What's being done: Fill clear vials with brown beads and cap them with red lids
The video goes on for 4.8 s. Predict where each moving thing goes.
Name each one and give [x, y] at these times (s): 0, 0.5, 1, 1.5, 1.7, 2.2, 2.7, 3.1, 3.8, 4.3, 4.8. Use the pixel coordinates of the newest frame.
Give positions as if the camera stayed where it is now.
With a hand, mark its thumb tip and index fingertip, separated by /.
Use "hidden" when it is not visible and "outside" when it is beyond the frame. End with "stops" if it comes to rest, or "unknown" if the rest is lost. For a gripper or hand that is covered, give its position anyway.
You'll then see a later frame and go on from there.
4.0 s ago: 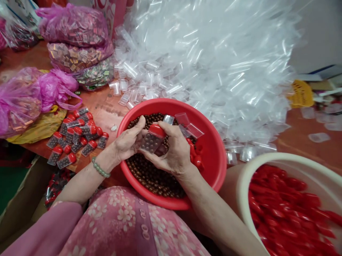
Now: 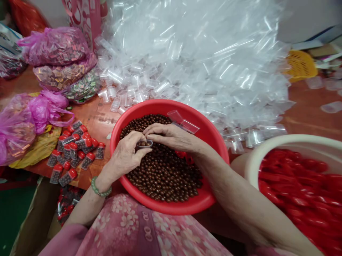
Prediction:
clear vial: [144, 144] [140, 143] [146, 145] [144, 143] [142, 143] [141, 145] [135, 143] [130, 139] stops
red lid: hidden hidden hidden hidden [174, 130] [155, 138] [150, 140] [156, 151] [151, 147] [156, 137] [145, 133]
left hand: [150, 149]/[148, 146] [148, 147]/[148, 143] [152, 150]/[153, 147] [152, 147]/[153, 143] [152, 147]/[151, 143] [152, 152]/[149, 147] [150, 148]/[144, 143] [147, 142]/[139, 139] [144, 139]/[142, 135] [147, 140]/[143, 137] [143, 136]/[140, 126]
right hand: [146, 138]/[144, 141] [146, 141]/[134, 139] [188, 125]/[181, 122] [171, 142]/[169, 138] [171, 135]/[169, 128] [155, 138]/[158, 130] [149, 141]/[156, 138] [141, 157]/[145, 147] [151, 157]/[155, 152] [153, 145]/[156, 143] [153, 140]/[152, 134]

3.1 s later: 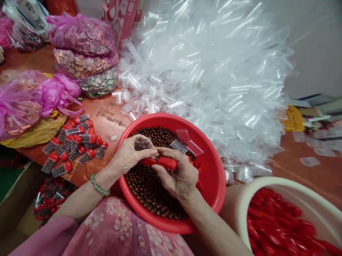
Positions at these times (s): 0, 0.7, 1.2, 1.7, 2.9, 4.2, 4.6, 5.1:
clear vial: [143, 144] [144, 143] [142, 144] [140, 142] [146, 150] [146, 155] [145, 151] [145, 154]
red lid: [167, 163] [158, 158] [161, 149] [157, 142] [171, 146] [150, 148] [147, 146] [145, 149]
left hand: [162, 153]/[151, 147] [157, 148]/[155, 144] [161, 150]/[156, 146] [155, 145]/[152, 134] [161, 157]/[160, 155] [165, 169]/[153, 167] [166, 165]/[156, 164] [164, 168]/[152, 166]
right hand: [149, 165]/[157, 156] [157, 167]/[160, 163] [157, 156]/[160, 154] [164, 152]/[163, 145] [165, 151]/[167, 141] [148, 151]/[151, 148] [136, 172]/[144, 143] [137, 164]/[140, 144]

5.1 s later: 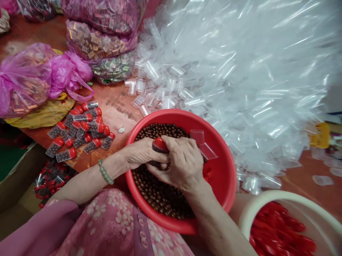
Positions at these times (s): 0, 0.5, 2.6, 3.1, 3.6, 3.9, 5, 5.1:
clear vial: [159, 149] [181, 139] hidden hidden hidden hidden hidden hidden
red lid: [160, 144] [192, 131] hidden hidden hidden hidden hidden hidden
clear vial: [194, 147] [194, 147] [164, 142] [162, 169] [167, 166] [168, 167] [161, 155] [162, 153]
left hand: [181, 167]/[165, 163] [166, 126]/[176, 144] [77, 170]/[76, 173] [149, 180]/[152, 170] [173, 172]/[172, 165] [171, 169]/[173, 163] [171, 160]/[174, 156] [172, 161]/[174, 157]
right hand: [147, 158]/[156, 138] [161, 146]/[184, 123] [160, 145]/[165, 144] [156, 164]/[162, 166] [164, 161]/[166, 163] [165, 157]/[167, 161] [176, 147]/[163, 143] [174, 147]/[164, 143]

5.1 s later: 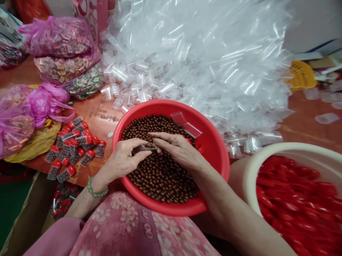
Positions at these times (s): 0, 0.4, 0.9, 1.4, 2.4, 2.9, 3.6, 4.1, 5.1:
clear vial: [145, 148] [146, 145] [146, 148] [148, 155] [141, 146] [138, 147] [144, 149] [147, 152] [146, 153]
red lid: hidden hidden hidden hidden [181, 141] [154, 152] [166, 137] [149, 145] [148, 146]
left hand: [151, 153]/[155, 149] [154, 152]/[158, 147] [151, 154]/[155, 149] [150, 156]/[155, 151] [152, 152]/[150, 146] [152, 151]/[148, 145] [158, 155]/[155, 151] [157, 159]/[161, 153] [156, 160]/[156, 159]
right hand: [152, 140]/[147, 138] [151, 140]/[156, 140] [162, 138]/[159, 137] [202, 146]/[197, 144] [183, 141]/[187, 137] [156, 155]/[158, 146] [165, 142]/[168, 130] [153, 149]/[145, 139] [150, 150]/[149, 148]

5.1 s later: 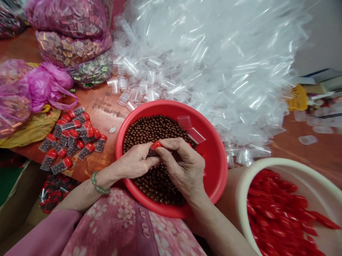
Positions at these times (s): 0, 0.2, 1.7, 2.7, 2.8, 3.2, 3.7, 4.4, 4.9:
clear vial: [153, 152] [152, 151] [151, 152] [142, 155] [142, 156] hidden hidden hidden hidden
red lid: [157, 146] [158, 146] [154, 144] [143, 144] [143, 145] [71, 193] hidden hidden hidden
clear vial: [196, 136] [196, 136] [196, 136] [196, 136] [196, 136] [193, 131] [188, 131] hidden hidden
left hand: [162, 160]/[163, 160] [173, 160]/[160, 160] [173, 158]/[157, 161] [142, 135]/[148, 145] [143, 134]/[150, 148] [62, 200]/[75, 190] unknown
right hand: [159, 150]/[158, 148] [158, 153]/[158, 144] [142, 160]/[152, 135] [137, 161]/[142, 137] [140, 164]/[142, 138] [199, 133]/[195, 127] [185, 136]/[186, 124] [154, 140]/[147, 134] [152, 147]/[146, 149]

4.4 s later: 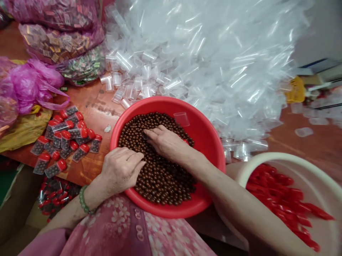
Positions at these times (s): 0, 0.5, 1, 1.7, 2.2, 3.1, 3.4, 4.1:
clear vial: hidden hidden [141, 155] [151, 150] [149, 152] [142, 138] [156, 144] [147, 145]
left hand: [144, 162]/[143, 159] [141, 159]/[145, 155] [134, 157]/[141, 137] [148, 160]/[153, 132] [158, 160]/[160, 141] [154, 143]/[149, 137] [169, 152]/[166, 144] [169, 157]/[159, 142]
right hand: [150, 139]/[143, 132] [148, 146]/[142, 148] [141, 168]/[133, 153] [155, 167]/[145, 149] [158, 162]/[152, 147] [178, 137]/[180, 134] [178, 136]/[176, 132] [170, 139]/[174, 137]

